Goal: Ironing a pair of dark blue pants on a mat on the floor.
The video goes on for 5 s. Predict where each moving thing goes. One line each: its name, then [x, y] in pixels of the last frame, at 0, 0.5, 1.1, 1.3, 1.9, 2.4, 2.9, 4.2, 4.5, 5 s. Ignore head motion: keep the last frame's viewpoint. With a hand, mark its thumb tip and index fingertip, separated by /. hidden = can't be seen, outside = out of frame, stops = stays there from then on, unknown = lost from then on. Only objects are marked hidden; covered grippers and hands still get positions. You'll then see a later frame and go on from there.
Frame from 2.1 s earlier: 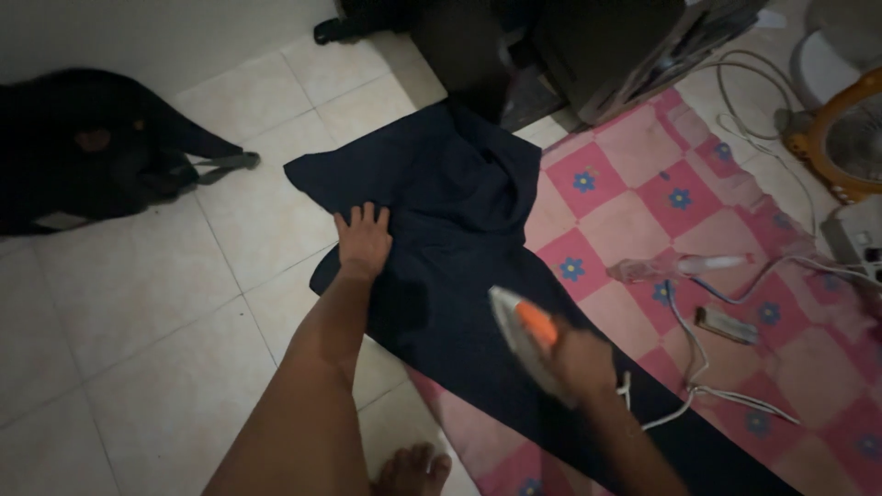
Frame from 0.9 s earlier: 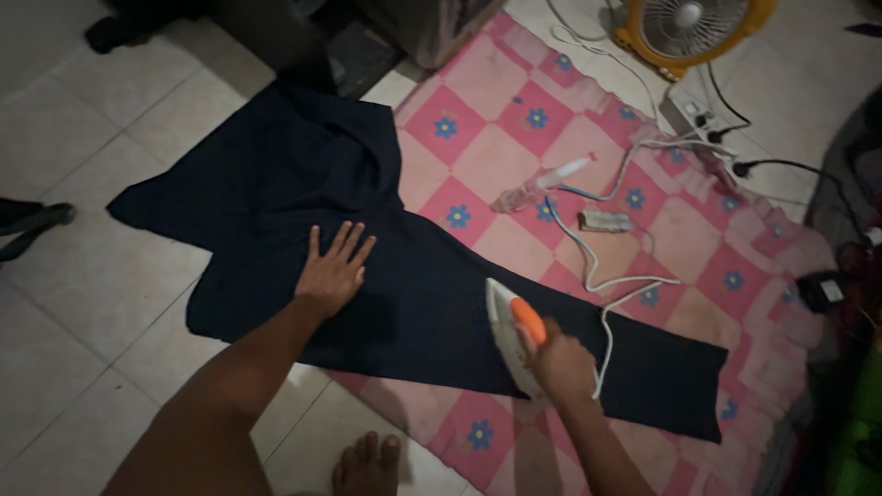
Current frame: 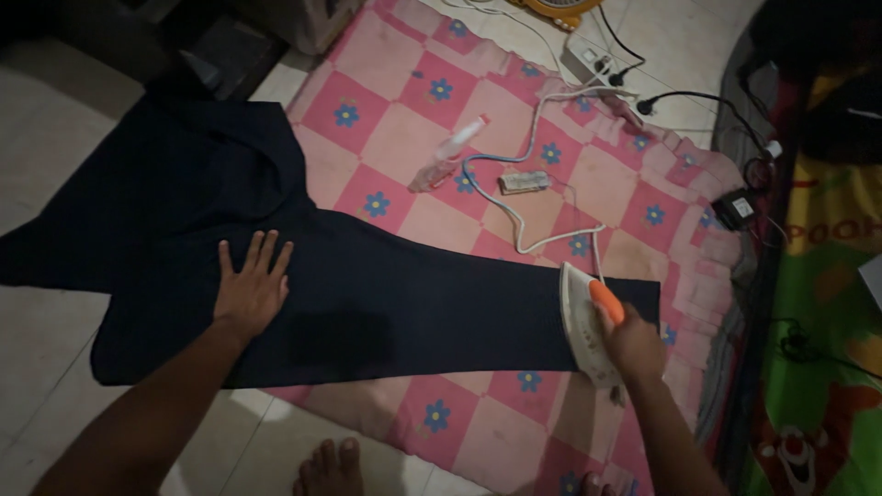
white iron with orange handle: [594, 324] [638, 325] [690, 320] [679, 307] [529, 318] [528, 313] [491, 315] [399, 308] [376, 307] [348, 295]
left hand: [285, 280]/[288, 244] [296, 270]/[295, 237] [296, 271]/[297, 234] [279, 275]/[282, 237] [280, 289]/[299, 245] [273, 291]/[302, 249] [279, 297]/[299, 251] [270, 299]/[280, 251] [264, 298]/[276, 252] [248, 294]/[265, 255]
right hand: [598, 309]/[618, 306] [643, 311]/[667, 318] [700, 323]/[719, 320] [693, 308]/[711, 302] [527, 322]/[545, 308] [524, 316]/[540, 303] [494, 310]/[506, 294] [394, 305]/[408, 282] [368, 303]/[385, 280] [335, 296]/[358, 274]

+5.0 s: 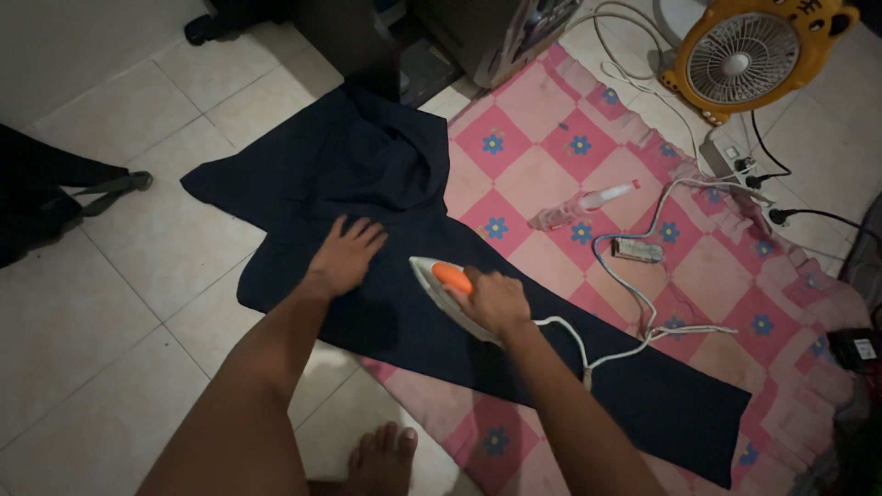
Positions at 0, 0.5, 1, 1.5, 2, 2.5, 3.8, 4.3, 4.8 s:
white iron with orange handle: [456, 295] [437, 285] [427, 281] [418, 289] [400, 330] [438, 301] [465, 359] [528, 348] [602, 372]
left hand: [366, 264]/[390, 236] [353, 266]/[371, 233] [347, 260]/[364, 229] [350, 261]/[357, 226] [348, 258]/[355, 224] [345, 257]/[353, 224] [357, 249]/[369, 212] [392, 265]/[422, 244] [393, 263]/[424, 242]
right hand: [448, 292]/[468, 280] [425, 281]/[446, 269] [414, 274]/[437, 264] [405, 281]/[426, 268] [390, 331]/[411, 314] [426, 300]/[448, 287] [460, 369]/[474, 350] [522, 341]/[544, 343] [605, 362]/[625, 368]

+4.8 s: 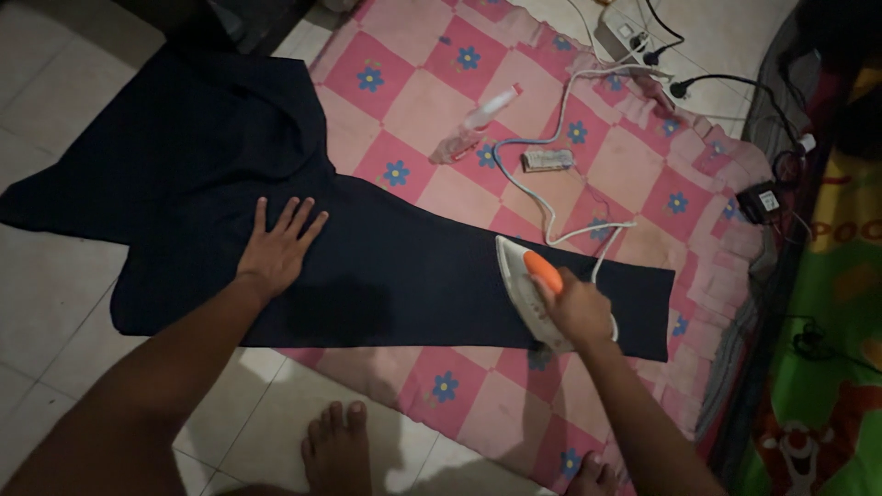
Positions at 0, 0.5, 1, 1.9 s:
white iron with orange handle: [536, 289] [597, 301] [635, 311] [687, 300]
right hand: [535, 280]/[557, 278] [601, 290]/[621, 293] [637, 298]/[658, 303] [700, 283]/[722, 298]

